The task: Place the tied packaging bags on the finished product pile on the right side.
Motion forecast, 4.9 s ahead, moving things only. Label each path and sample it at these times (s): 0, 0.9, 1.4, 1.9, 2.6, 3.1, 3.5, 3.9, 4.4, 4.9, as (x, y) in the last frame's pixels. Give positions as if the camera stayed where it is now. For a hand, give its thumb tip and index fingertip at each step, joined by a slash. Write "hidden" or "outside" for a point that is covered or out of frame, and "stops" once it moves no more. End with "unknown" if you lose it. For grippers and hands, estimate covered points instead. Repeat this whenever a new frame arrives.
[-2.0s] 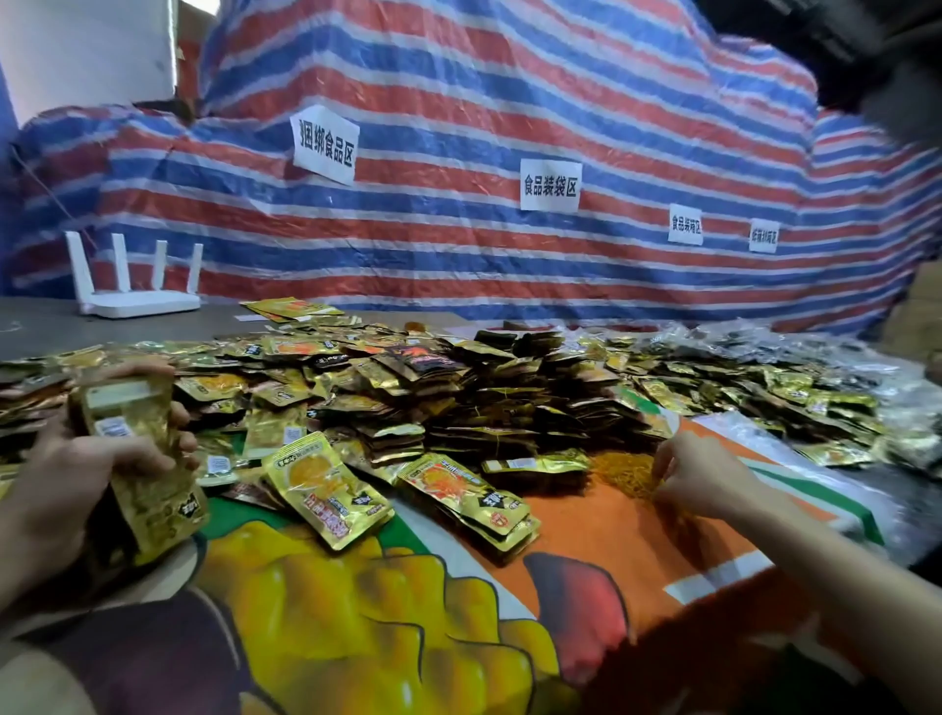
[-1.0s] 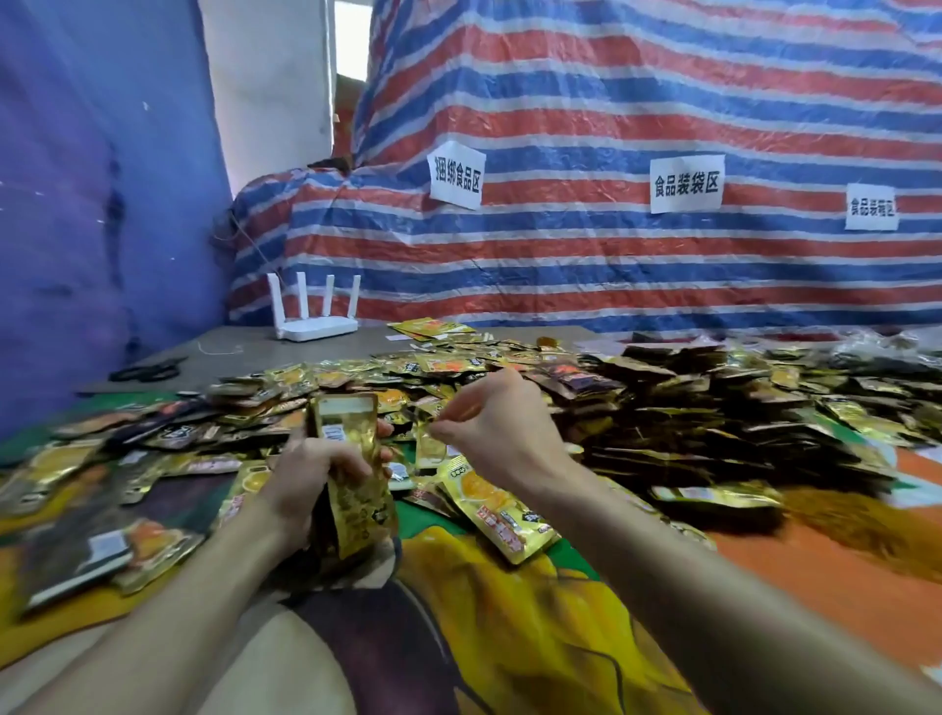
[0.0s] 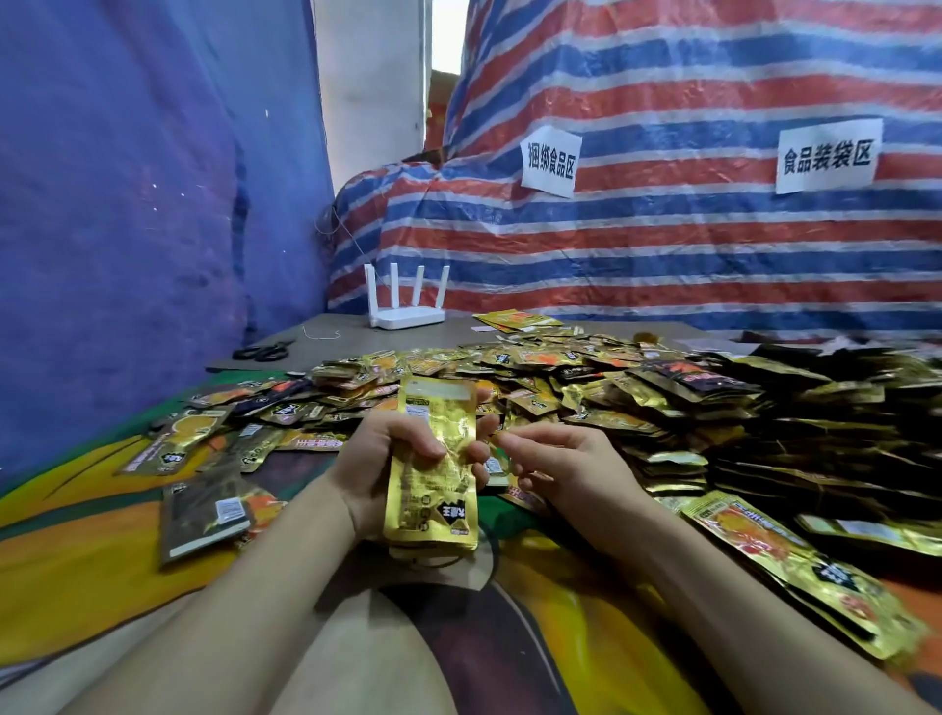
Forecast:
stack of golden snack packets: (434, 469) (433, 484) (429, 443) (427, 420) (451, 437) (519, 418) (608, 469) hidden hidden hidden
thin yellow rubber band: (497, 438) (537, 430) (485, 444) (449, 445) hidden hidden hidden hidden hidden hidden
left hand: (448, 455)/(503, 399) (451, 471)/(511, 420) (444, 441)/(441, 380) (428, 401)/(388, 345) (465, 429)/(447, 383) (503, 402)/(486, 372) (501, 432)/(498, 412) (455, 414)/(440, 372) (451, 427)/(395, 392) (417, 414)/(423, 406)
right hand: (497, 444)/(490, 447) (560, 423)/(546, 404) (467, 463)/(475, 410) (420, 483)/(448, 411) (435, 488)/(460, 424) (512, 468)/(550, 413) (584, 490)/(628, 449) (514, 413)/(526, 357) (488, 420)/(523, 401) (517, 396)/(508, 398)

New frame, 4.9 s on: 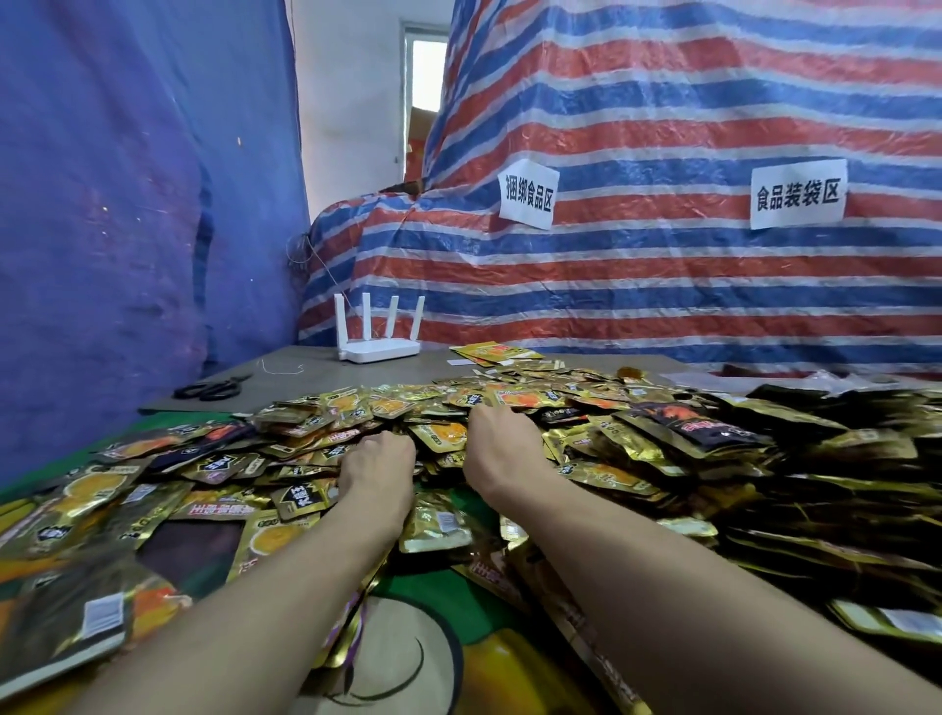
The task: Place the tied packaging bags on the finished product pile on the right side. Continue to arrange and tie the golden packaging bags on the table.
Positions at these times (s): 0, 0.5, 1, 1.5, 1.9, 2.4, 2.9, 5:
stack of golden snack packets: hidden (457, 384) (486, 378) (482, 425) (472, 429) (482, 380) (461, 469) (455, 554)
left hand: (375, 466)/(384, 455) (340, 398)/(351, 403) (328, 367)/(342, 359) (399, 494)/(385, 441) (394, 509)/(396, 474) (388, 390)/(382, 402) (409, 463)/(418, 453) (483, 573)/(532, 485)
right hand: (491, 445)/(481, 449) (474, 375)/(469, 391) (518, 366)/(502, 378) (506, 418)/(495, 426) (495, 433)/(484, 433) (520, 368)/(533, 346) (549, 430)/(558, 396) (476, 517)/(453, 492)

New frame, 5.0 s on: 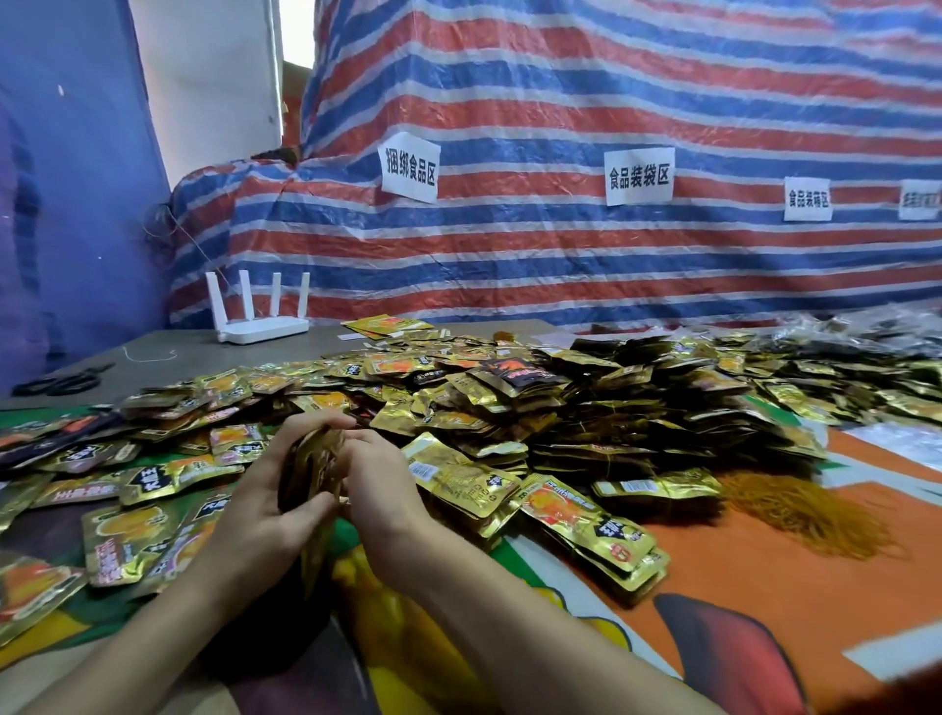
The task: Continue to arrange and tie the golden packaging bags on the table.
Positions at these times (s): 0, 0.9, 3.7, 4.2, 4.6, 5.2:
stack of golden snack packets: (313, 486) (370, 484) (272, 514) (252, 475) (268, 456) (291, 460)
thin yellow rubber band: hidden hidden (376, 413) (307, 454) (274, 484) (291, 475)
left hand: (339, 498)/(361, 423) (405, 508)/(403, 427) (288, 476)/(335, 454) (251, 419)/(219, 375) (246, 398)/(208, 366) (261, 401)/(289, 414)
right hand: (332, 458)/(317, 443) (770, 491)/(759, 485) (353, 415)/(343, 370) (270, 507)/(290, 414) (231, 547)/(267, 440) (239, 546)/(289, 444)

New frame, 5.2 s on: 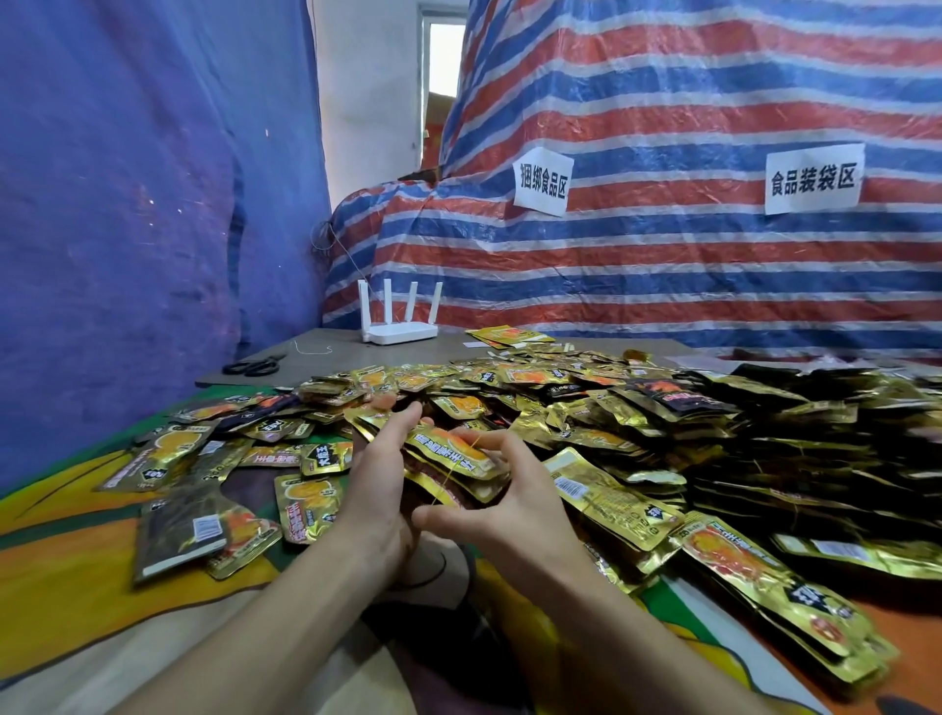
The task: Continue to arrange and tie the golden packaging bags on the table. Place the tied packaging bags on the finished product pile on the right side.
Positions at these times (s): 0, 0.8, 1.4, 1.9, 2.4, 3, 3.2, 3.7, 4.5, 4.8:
stack of golden snack packets: (439, 457) (450, 459) (503, 427) (589, 449) (611, 459) stops
stack of golden snack packets: hidden hidden hidden hidden hidden hidden hidden (438, 404) (461, 437) (470, 433)
left hand: (427, 398)/(444, 413) (441, 409)/(427, 412) (484, 401)/(445, 383) (453, 443)/(432, 414) (423, 439)/(389, 405) (411, 444)/(403, 429) (408, 447)/(398, 428) (443, 417)/(405, 362) (506, 455)/(439, 389) (515, 465)/(463, 393)
right hand: (411, 532)/(450, 442) (428, 524)/(465, 445) (487, 488)/(524, 417) (557, 466)/(602, 429) (452, 430)/(461, 383) (452, 443)/(460, 411) (463, 419)/(455, 414) (440, 393)/(450, 392) (468, 385)/(460, 387) (506, 379)/(465, 397)

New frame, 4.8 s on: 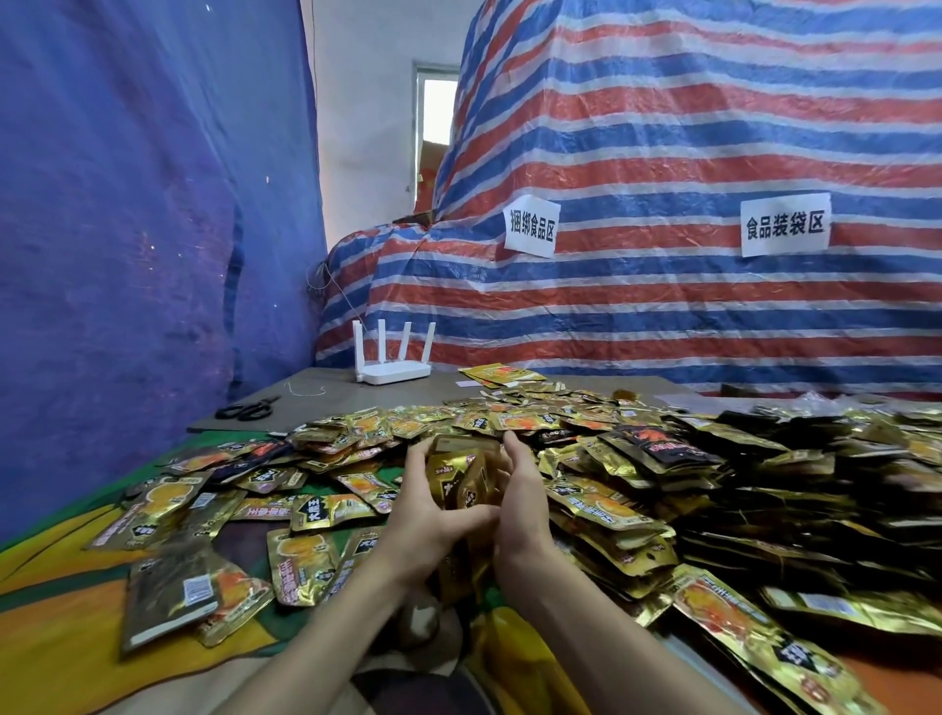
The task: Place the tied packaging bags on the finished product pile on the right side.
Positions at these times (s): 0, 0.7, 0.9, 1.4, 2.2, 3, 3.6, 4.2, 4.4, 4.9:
stack of golden snack packets: (464, 486) (450, 493) (456, 477) (439, 485) (473, 497) (412, 523) (439, 534) (457, 571) stops
left hand: (508, 521)/(457, 445) (483, 520)/(472, 459) (481, 469)/(456, 427) (460, 476)/(455, 426) (508, 480)/(510, 453) (420, 452)/(414, 432) (424, 504)/(407, 476) (396, 482)/(376, 426) (378, 470)/(365, 433) (358, 428)/(369, 423)
right hand: (498, 432)/(458, 450) (482, 458)/(444, 471) (482, 450)/(458, 441) (455, 450)/(418, 450) (490, 454)/(458, 461) (428, 503)/(419, 504) (456, 495)/(456, 472) (495, 479)/(505, 476) (494, 484)/(499, 481) (507, 453)/(509, 448)

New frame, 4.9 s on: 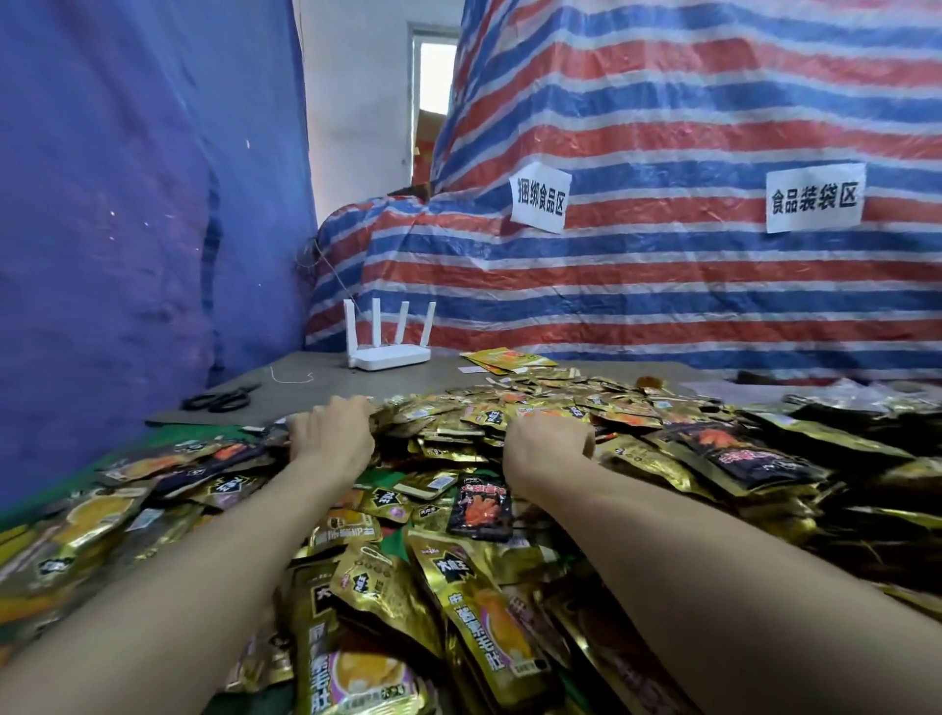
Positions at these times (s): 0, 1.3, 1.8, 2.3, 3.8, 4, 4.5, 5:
stack of golden snack packets: hidden (527, 468) (519, 503) (486, 463) (612, 633) (620, 660) (617, 661) (627, 668)
left hand: (348, 424)/(361, 417) (423, 423)/(414, 465) (397, 495)/(418, 493) (443, 436)/(438, 429) outside/(683, 539) (656, 708)/(691, 573) (651, 698)/(696, 565) (660, 713)/(711, 580)
right hand: (534, 456)/(535, 449) (515, 427)/(524, 422) (524, 452)/(529, 455) (527, 429)/(511, 432) (642, 495)/(603, 500) (822, 543)/(812, 534) outside outside

